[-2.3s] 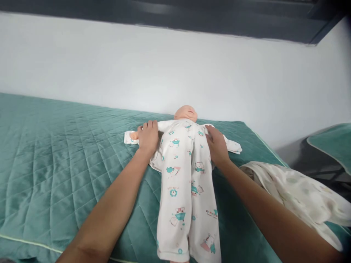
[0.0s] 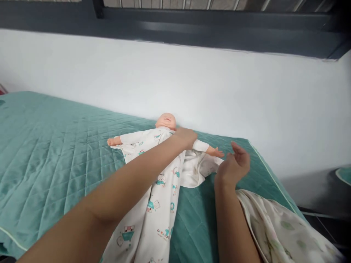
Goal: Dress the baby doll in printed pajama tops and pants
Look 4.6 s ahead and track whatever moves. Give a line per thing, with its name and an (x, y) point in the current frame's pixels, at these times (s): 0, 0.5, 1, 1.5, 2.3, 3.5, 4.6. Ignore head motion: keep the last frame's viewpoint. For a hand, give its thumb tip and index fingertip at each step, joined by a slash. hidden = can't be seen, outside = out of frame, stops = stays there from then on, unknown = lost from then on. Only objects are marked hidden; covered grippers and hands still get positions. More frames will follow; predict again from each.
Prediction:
white pajama pants with teal print: (154, 197) (151, 186) (152, 186) (150, 197) (146, 209) (147, 211) (154, 204)
left hand: (189, 145)/(192, 142) (154, 136)/(157, 130) (158, 139)/(155, 134) (163, 148)/(154, 149) (137, 159)/(135, 166) (144, 162)/(139, 163) (145, 185)/(140, 177)
right hand: (228, 154)/(231, 144) (166, 150)/(173, 136) (161, 155)/(175, 134) (159, 159)/(169, 143) (163, 160)/(171, 165) (165, 189)/(171, 180) (174, 178)/(176, 177)

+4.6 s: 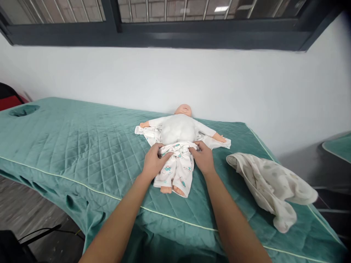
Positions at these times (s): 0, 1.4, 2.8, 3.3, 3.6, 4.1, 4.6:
white pajama pants with teal print: (177, 167) (174, 177) (137, 199) (122, 183) (116, 211) (93, 170) (135, 161)
left hand: (170, 152)/(165, 149) (174, 191)/(165, 161) (95, 150)/(87, 134) unknown
right hand: (190, 147)/(191, 147) (183, 181)/(186, 176) unknown

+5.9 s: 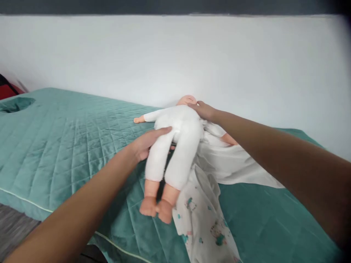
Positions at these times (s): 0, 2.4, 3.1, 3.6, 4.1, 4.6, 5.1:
baby doll: (178, 125) (152, 134) stops
white pajama pants with teal print: (203, 213) (261, 229) outside outside outside hidden hidden
white pajama top with teal print: (230, 161) outside outside outside outside hidden hidden
cream pajama top with pale print: outside outside outside outside outside outside (326, 208)
cream pajama pants with pale print: outside outside outside outside outside outside (337, 218)
left hand: (174, 127)/(176, 134) (220, 214)/(207, 189) outside unknown
right hand: (187, 102)/(192, 103) (259, 208)/(229, 184) (301, 219)/(293, 212) outside/(308, 246) outside outside outside

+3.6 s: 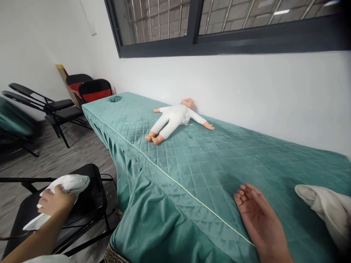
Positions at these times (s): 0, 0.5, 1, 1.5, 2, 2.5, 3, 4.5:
white pajama pants with teal print: (98, 170) (79, 186) hidden hidden hidden hidden hidden hidden
white pajama top with teal print: (103, 182) (78, 197) hidden hidden hidden hidden hidden hidden
cream pajama top with pale print: (318, 202) (318, 202) (318, 202) (293, 189) (232, 183) (233, 177) (238, 180) (268, 174)
cream pajama pants with pale print: (342, 216) (342, 216) (342, 216) (322, 213) (245, 170) (299, 172) outside outside
right hand: (250, 189)/(248, 185) (260, 218)/(250, 210) (337, 251)/outside (321, 194)/(319, 186) (240, 161)/(243, 147) (293, 166)/(304, 170) outside outside

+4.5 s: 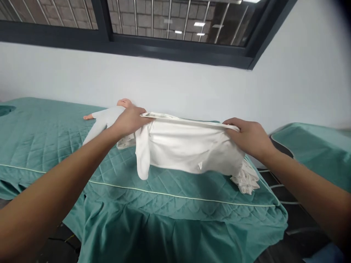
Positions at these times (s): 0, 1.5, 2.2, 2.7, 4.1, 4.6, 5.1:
cream pajama top with pale print: (186, 145) (175, 144) (175, 145) (169, 143) (176, 145) stops
left hand: (153, 118)/(146, 121) (166, 130)/(163, 127) (165, 133)/(161, 130) (138, 134)/(138, 129) (164, 152)/(168, 150) (146, 143)/(147, 138) (153, 147)/(155, 148)
right hand: (229, 129)/(222, 125) (179, 133)/(186, 127) (179, 137)/(184, 133) (163, 141)/(166, 133) (170, 134)/(169, 129) (157, 132)/(157, 126) (154, 134)/(157, 127)

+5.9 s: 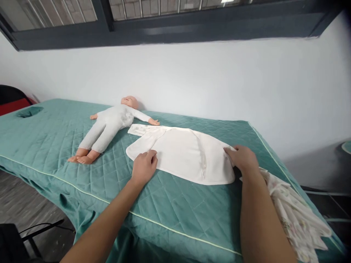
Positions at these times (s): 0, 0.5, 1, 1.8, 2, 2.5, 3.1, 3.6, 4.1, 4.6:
cream pajama top with pale print: (180, 153) (179, 153) (178, 153) (178, 152) (178, 152) (179, 152) (179, 152) (180, 152) (178, 151) (170, 150)
left hand: (154, 156)/(156, 154) (154, 156)/(156, 154) (154, 156)/(156, 154) (168, 139)/(167, 128) (168, 139)/(170, 132) (170, 138)/(167, 131) (169, 138)/(164, 125) (170, 136)/(168, 128) (169, 135)/(168, 129) (160, 157)/(163, 148)
right hand: (225, 148)/(228, 152) (194, 148)/(197, 136) (207, 151)/(200, 141) (183, 146)/(194, 137) (185, 147)/(191, 138) (186, 139)/(194, 134) (189, 141)/(199, 131) (189, 141)/(198, 132) (186, 142)/(192, 136) (163, 167)/(170, 156)

